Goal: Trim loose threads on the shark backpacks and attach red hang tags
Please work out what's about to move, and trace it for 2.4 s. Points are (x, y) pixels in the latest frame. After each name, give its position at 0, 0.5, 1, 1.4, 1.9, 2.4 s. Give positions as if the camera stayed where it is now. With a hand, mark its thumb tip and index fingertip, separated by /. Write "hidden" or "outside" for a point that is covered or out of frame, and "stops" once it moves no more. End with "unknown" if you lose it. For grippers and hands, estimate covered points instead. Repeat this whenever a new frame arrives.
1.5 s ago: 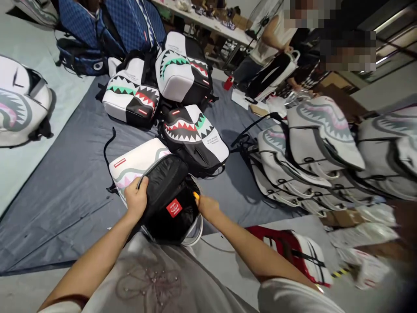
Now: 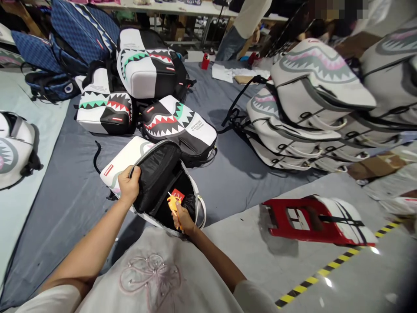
white backpack with pink shark mouth and black back: (155, 183) (144, 189) (157, 185) (167, 188) (158, 186) (157, 184)
orange air blow gun: (173, 205) (183, 191) (189, 177) (183, 180) (172, 176) hidden
left hand: (138, 166)/(134, 179) (158, 190)/(156, 181) (166, 192)/(166, 194) (126, 181)/(139, 180) (148, 189)/(156, 194) (193, 223)/(198, 224)
right hand: (176, 200)/(173, 214) (178, 188)/(184, 197) (178, 178)/(189, 182) (175, 182)/(186, 180) (165, 182)/(178, 175) unknown

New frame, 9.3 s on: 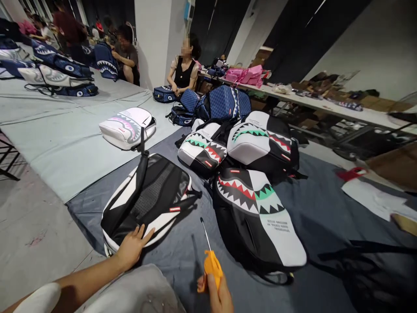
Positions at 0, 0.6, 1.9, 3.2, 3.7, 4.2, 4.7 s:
white backpack with pink shark mouth and black back: (149, 204) (172, 231) (181, 229) (176, 227) (181, 225) (179, 223) (179, 220)
orange air blow gun: (212, 268) (215, 236) (231, 281) outside (181, 311) (178, 293) hidden
left hand: (138, 244)/(156, 227) (152, 229)/(155, 214) (171, 281)/(179, 247) (138, 223)/(141, 228) (151, 219)/(161, 236) (149, 215)/(162, 234) (151, 214)/(164, 231)
right hand: (212, 273)/(202, 267) (214, 232)/(211, 231) (227, 274)/(226, 289) outside (174, 312)/outside (174, 294)/(177, 303) unknown

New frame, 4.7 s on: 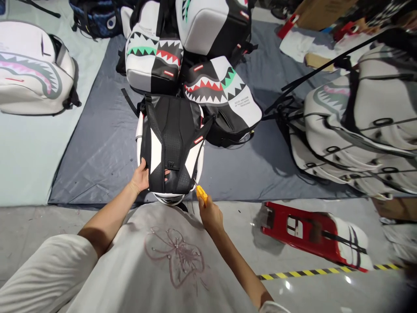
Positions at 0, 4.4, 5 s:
white backpack with pink shark mouth and black back: (171, 146) (176, 148) (163, 158)
orange air blow gun: hidden (169, 181) (203, 213)
left hand: (143, 158)/(163, 163) (177, 152)/(170, 151) (162, 139)/(161, 144)

